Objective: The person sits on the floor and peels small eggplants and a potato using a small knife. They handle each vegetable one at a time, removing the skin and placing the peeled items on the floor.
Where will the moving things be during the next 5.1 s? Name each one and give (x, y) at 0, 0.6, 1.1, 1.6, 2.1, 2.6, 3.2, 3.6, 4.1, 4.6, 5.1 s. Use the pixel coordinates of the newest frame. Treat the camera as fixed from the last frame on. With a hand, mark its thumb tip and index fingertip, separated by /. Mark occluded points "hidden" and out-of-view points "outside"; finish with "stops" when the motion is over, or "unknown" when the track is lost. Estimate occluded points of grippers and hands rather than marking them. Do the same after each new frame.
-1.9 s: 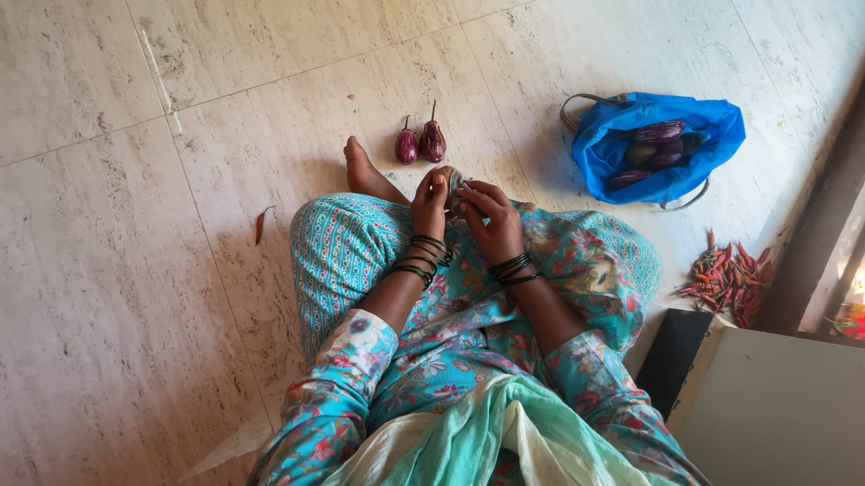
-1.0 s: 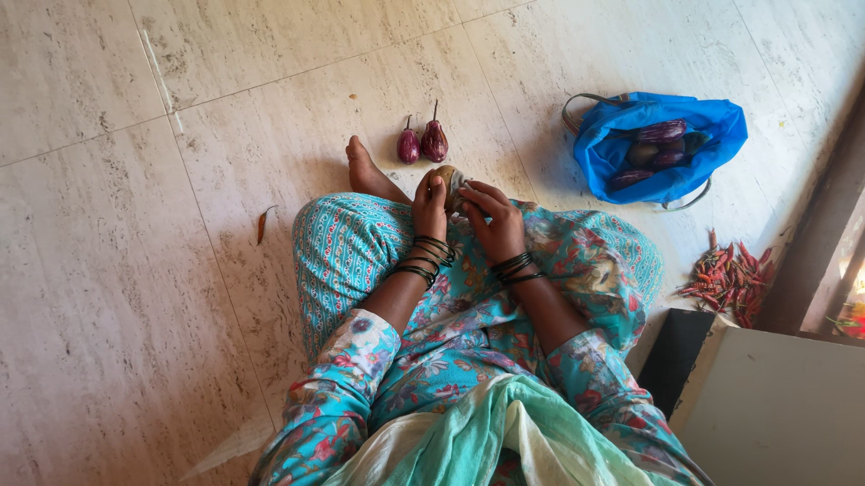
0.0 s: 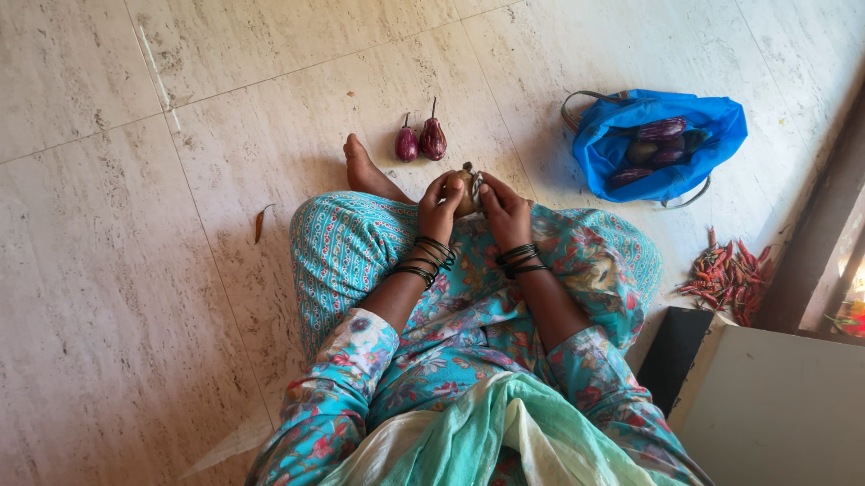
round brown potato: (462, 193) (460, 200) (461, 189) (451, 187) (470, 196) (449, 190) (459, 195) (446, 187) (471, 204) (439, 185) (466, 206)
small grey cloth: (477, 188) (463, 181) (479, 187) (461, 183) (482, 183) (459, 187) (466, 183) (454, 188) (477, 180) (451, 190) (469, 181)
left hand: (459, 182)/(456, 173) (452, 180)/(462, 181) (455, 180)/(449, 171) (447, 178)/(448, 174) (468, 187)/(464, 181) (446, 174)/(454, 173) (455, 180)/(455, 172) (442, 178)/(444, 172) (472, 192)/(470, 176) (435, 174)/(439, 168) (462, 186)/(467, 180)
right hand: (483, 187)/(482, 173) (472, 194)/(469, 178) (485, 185)/(484, 172) (471, 197)/(471, 179) (491, 183)/(484, 173) (467, 200)/(467, 182) (472, 192)/(473, 175) (463, 204)/(461, 188) (482, 187)/(482, 172) (461, 208)/(459, 192) (477, 194)/(478, 179)

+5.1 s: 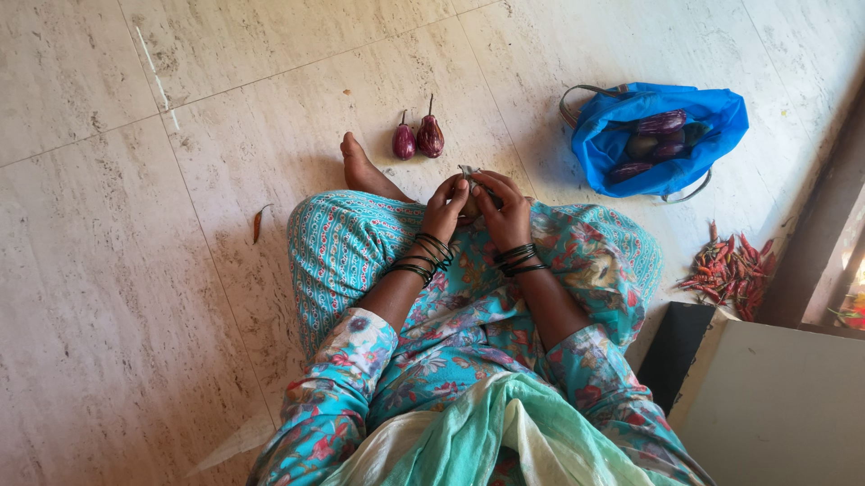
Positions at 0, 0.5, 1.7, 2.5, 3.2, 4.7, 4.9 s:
round brown potato: (466, 203) (449, 182) (444, 182) (465, 195) (471, 200) (460, 191) (444, 184)
left hand: (463, 183)/(467, 176) (448, 177)/(445, 168) (441, 175)/(434, 163) (460, 182)/(456, 173) (464, 178)/(475, 183) (452, 179)/(453, 171) (436, 173)/(439, 166)

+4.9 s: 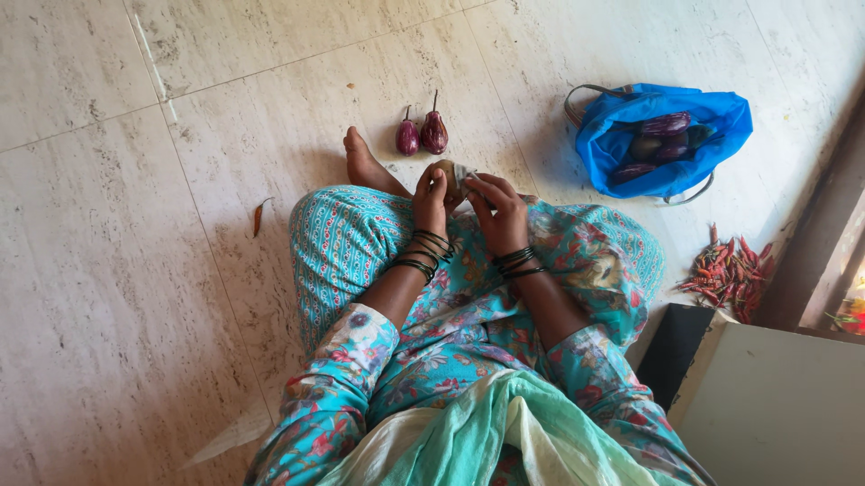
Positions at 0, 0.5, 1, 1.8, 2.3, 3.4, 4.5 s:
round brown potato: (446, 180) (467, 199) (450, 180) (473, 198) (440, 180) (441, 179) (494, 126)
small grey cloth: (461, 178) (469, 173) (468, 183) (479, 178) (454, 187) (451, 190) (530, 162)
left hand: (438, 169)/(441, 162) (460, 177)/(471, 176) (440, 170)/(438, 162) (467, 179)/(467, 177) (431, 167)/(439, 167) (431, 167)/(438, 161) (498, 155)/(496, 108)
right hand: (470, 196)/(469, 180) (478, 189)/(477, 174) (474, 189)/(475, 175) (488, 181)/(484, 172) (462, 204)/(461, 188) (460, 205)/(460, 189) (538, 162)/(536, 149)

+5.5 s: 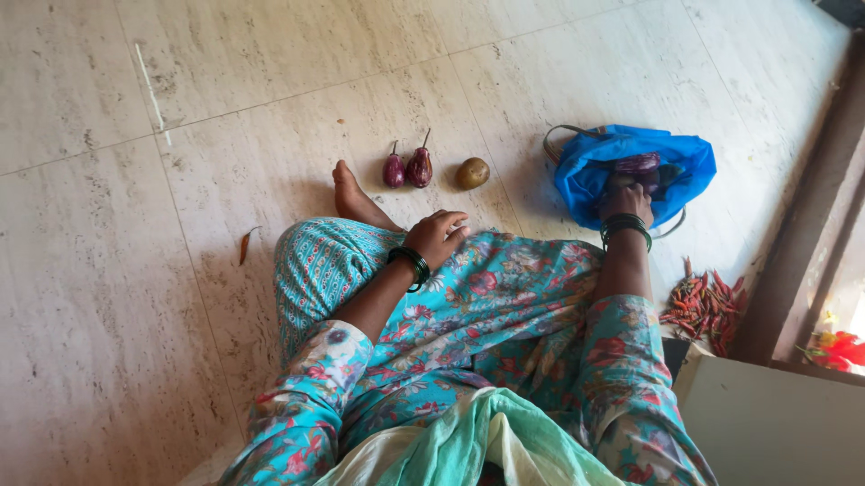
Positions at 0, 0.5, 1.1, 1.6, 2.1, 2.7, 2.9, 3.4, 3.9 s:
small purple striped eggplant: hidden hidden (585, 204) (456, 228) (454, 226) (468, 230) (458, 221) (458, 218) (442, 213)
small grey cloth: hidden hidden hidden (479, 240) (459, 201) (487, 211) (467, 197) (470, 203) (450, 196)
left hand: (467, 230)/(465, 216) (464, 221)/(461, 211) (470, 225)/(472, 220) (454, 206)/(470, 209) (452, 199)/(463, 195) (472, 216)/(479, 209) (458, 209)/(464, 202) (458, 212)/(455, 204) (440, 196)/(443, 193)
right hand: (606, 197)/(613, 191) (603, 193)/(613, 188) (569, 209)/(593, 182) (478, 243)/(477, 207) (444, 235)/(457, 202) (487, 215)/(491, 194) (466, 222)/(475, 196) (478, 216)/(479, 198) (457, 222)/(455, 205)

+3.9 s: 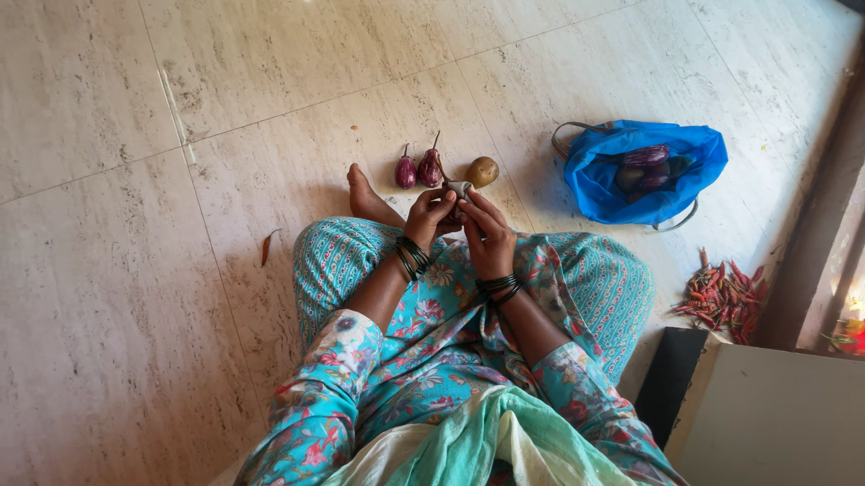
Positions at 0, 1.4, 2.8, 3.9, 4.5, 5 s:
small grey cloth: (459, 192) (483, 211) (476, 207) (474, 208) (457, 200) (464, 199)
left hand: (449, 193)/(452, 192) (467, 210)/(465, 199) (468, 218)/(461, 204) (462, 211)/(459, 196) (440, 194)/(448, 192) (442, 198)/(448, 193)
right hand: (466, 217)/(464, 200) (489, 208)/(490, 191) (481, 206)/(479, 201) (480, 211)/(475, 196) (457, 222)/(455, 206) (464, 215)/(466, 199)

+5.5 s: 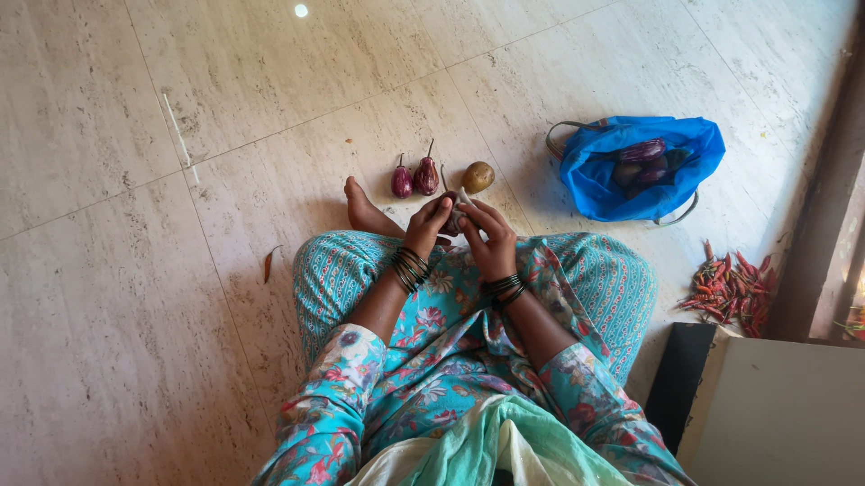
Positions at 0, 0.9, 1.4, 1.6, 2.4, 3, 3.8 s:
small purple striped eggplant: (449, 216) (449, 222) (449, 217) (438, 211) (461, 224) stops
left hand: (445, 204)/(453, 202) (448, 205)/(454, 200) (449, 204)/(446, 189) (437, 200)/(439, 192) (466, 218)/(462, 199) (462, 218)/(464, 212) (457, 212)/(462, 209)

